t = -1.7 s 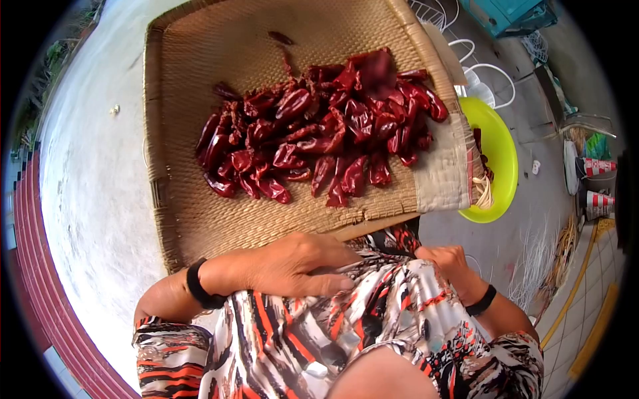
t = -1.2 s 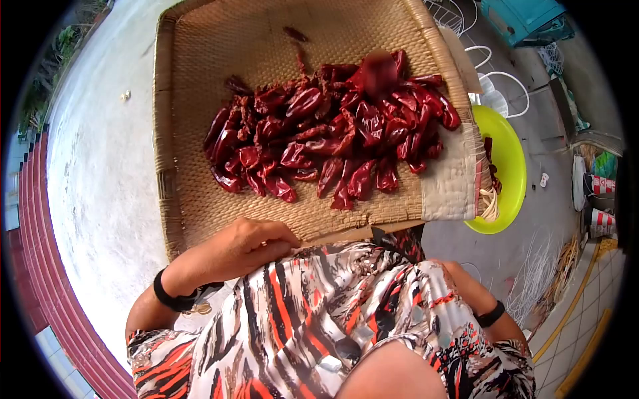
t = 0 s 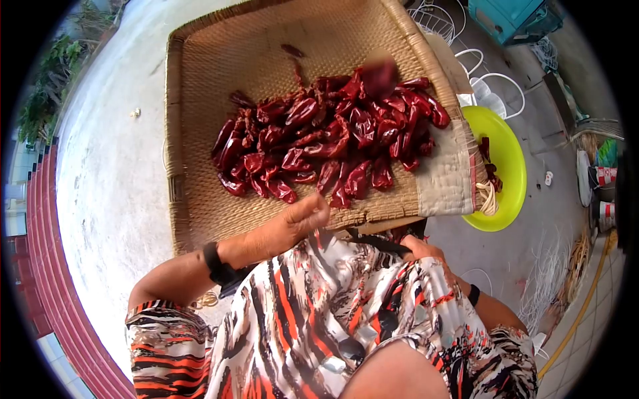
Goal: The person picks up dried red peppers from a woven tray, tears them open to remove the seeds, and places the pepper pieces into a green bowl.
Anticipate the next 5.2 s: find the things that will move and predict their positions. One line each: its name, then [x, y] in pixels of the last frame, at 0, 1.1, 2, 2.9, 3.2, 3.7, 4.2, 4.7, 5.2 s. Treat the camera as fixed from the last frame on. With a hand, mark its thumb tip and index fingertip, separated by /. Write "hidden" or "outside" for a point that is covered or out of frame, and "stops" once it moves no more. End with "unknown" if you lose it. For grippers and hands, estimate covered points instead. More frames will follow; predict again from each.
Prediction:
slim dried red pepper: [415, 83] [415, 83] [415, 83] [418, 80] [497, 128] hidden hidden hidden hidden
left hand: [327, 216]/[324, 223] outside [327, 116]/[332, 126] [327, 128]/[331, 133] stops
right hand: [396, 263]/[405, 253] [388, 84]/[387, 76] [369, 104]/[369, 99] [427, 87]/[427, 75] [503, 141]/[509, 134] [514, 197]/[508, 194] [421, 251]/[420, 251] [483, 234]/[469, 223] [488, 213]/[486, 207]

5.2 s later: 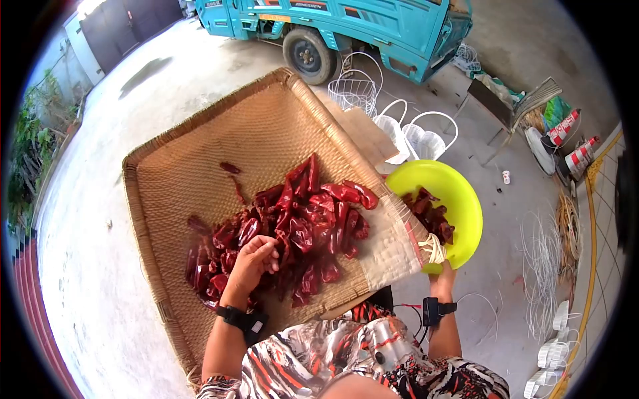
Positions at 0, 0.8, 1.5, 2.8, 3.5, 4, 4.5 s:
wrinkled dried red pepper: [339, 192] [338, 191] [326, 221] hidden hidden hidden hidden
glossy dried red pepper: [363, 195] [363, 195] [363, 195] [367, 170] hidden hidden hidden
small dark red pepper: hidden hidden hidden [360, 226] [350, 222] [398, 189] hidden
left hand: [269, 241]/[275, 242] [306, 249]/[308, 244] [306, 217]/[307, 215] [280, 231]/[286, 228] [260, 225]/[271, 218] [294, 249]/[293, 241] [304, 264]/[303, 254]
right hand: [447, 253]/[445, 248] [358, 204]/[349, 187] [328, 234]/[316, 211] [376, 188]/[380, 173] [356, 229]/[353, 209] [403, 192]/[404, 176] [374, 208]/[374, 193]

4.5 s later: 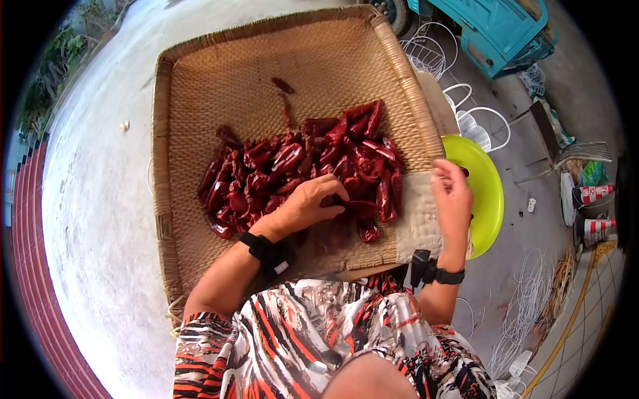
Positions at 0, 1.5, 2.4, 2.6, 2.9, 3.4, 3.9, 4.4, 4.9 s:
broad dried red pepper: hidden [398, 184] [465, 178] [462, 173] hidden hidden hidden hidden hidden
flat dried red pepper: [378, 149] [378, 149] [378, 149] [378, 149] [381, 149] [350, 190] [465, 172] hidden hidden
long thin dried red pepper: hidden hidden hidden hidden hidden hidden hidden [367, 138] [470, 130]
left hand: [341, 213]/[345, 201] [333, 187]/[334, 182] [338, 188]/[345, 198] [337, 186]/[344, 196] [337, 184]/[344, 189] [336, 189]/[339, 188] [335, 189]/[343, 186] [333, 189]/[341, 184] [337, 193]/[342, 184]
right hand: [434, 179]/[438, 164] [397, 193]/[409, 178] [469, 186]/[474, 171] [460, 181]/[470, 167] [393, 159]/[395, 148] [370, 189]/[365, 184] [480, 181]/[482, 175] [366, 141]/[372, 130] [459, 150]/[462, 149]

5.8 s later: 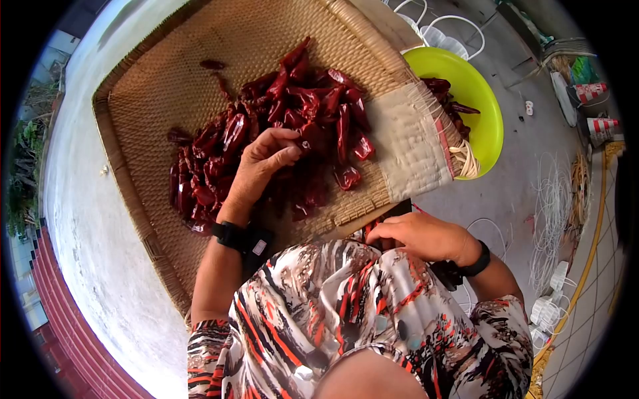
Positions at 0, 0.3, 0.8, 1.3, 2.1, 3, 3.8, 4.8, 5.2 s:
short dried red pepper piece: [347, 178] [347, 178] [347, 178] [347, 178] [452, 103] hidden hidden hidden hidden
long dried red pepper: hidden hidden hidden hidden hidden hidden hidden [360, 121] [338, 155]
left hand: [294, 149]/[297, 137] [294, 150]/[297, 138] [293, 148]/[296, 136] [294, 149]/[296, 137] [294, 150]/[297, 138] [292, 151]/[296, 161] [296, 154]/[299, 149] [309, 148]/[297, 119] [313, 178]/[317, 154]
right hand: [387, 256]/[377, 243] [384, 235]/[387, 236] [355, 245]/[360, 236] [360, 216]/[361, 202] [447, 103]/[451, 97] [314, 171]/[313, 148] [359, 158]/[364, 133] [356, 137]/[357, 128] [332, 161]/[334, 140]

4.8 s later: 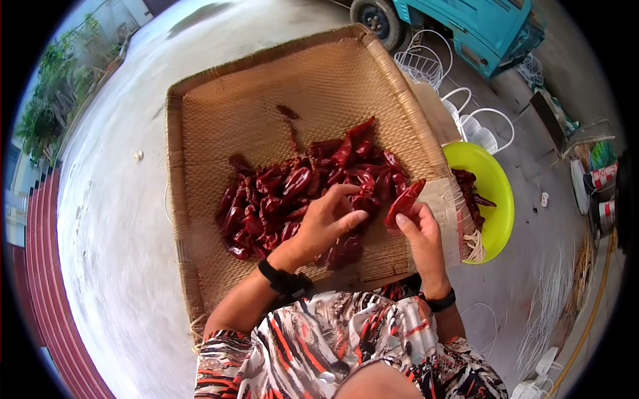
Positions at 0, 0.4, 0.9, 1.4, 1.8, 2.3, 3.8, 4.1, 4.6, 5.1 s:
long dried red pepper: [404, 203] [384, 227] [479, 203] hidden hidden hidden hidden hidden hidden hidden
dried red pepper: hidden hidden hidden [360, 205] [360, 205] [373, 219] [450, 189] hidden hidden hidden
left hand: [364, 216]/[358, 190] [361, 239]/[369, 222] [341, 232]/[345, 218] [348, 229]/[346, 218] [349, 217]/[343, 210] [356, 223]/[364, 214] [367, 200]/[370, 191] [364, 211]/[372, 197] stops
right hand: [399, 216]/[400, 209] [378, 230]/[384, 214] [490, 203]/[501, 193] [362, 229]/[364, 216] [370, 230]/[370, 217] [408, 244]/[415, 221] [456, 199]/[461, 183] [453, 242]/[445, 242] [411, 315]/[409, 311] [411, 318]/[410, 316]

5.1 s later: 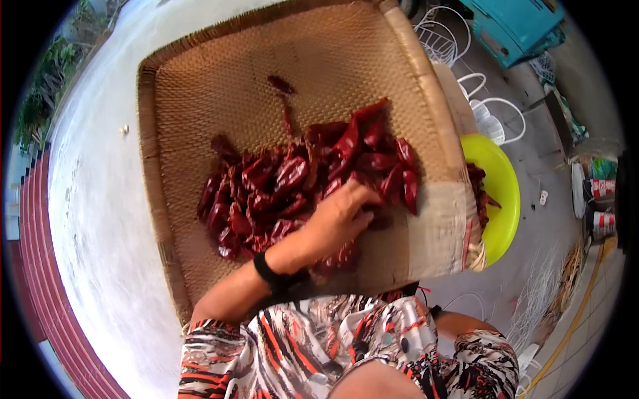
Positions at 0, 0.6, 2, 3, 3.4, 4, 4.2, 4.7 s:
pointed dried red pepper: [410, 192] [410, 192] [412, 189] [494, 191] hidden hidden hidden hidden
dark dried red pepper: hidden hidden hidden hidden [356, 198] [356, 197] [358, 191] [390, 233]
left hand: [368, 216]/[375, 201] [361, 221]/[371, 208] [367, 225]/[374, 214] [369, 230]/[371, 222] [371, 242]/[371, 231] [362, 224]/[343, 200] [359, 215]/[344, 189] [379, 236]/[384, 232]
right hand: [401, 308]/[400, 305] [405, 299]/[406, 296] [409, 221]/[422, 212] [500, 220]/[512, 215] [464, 209]/[475, 198] [465, 220]/[482, 201] [433, 245]/[440, 220] [402, 238]/[404, 227]

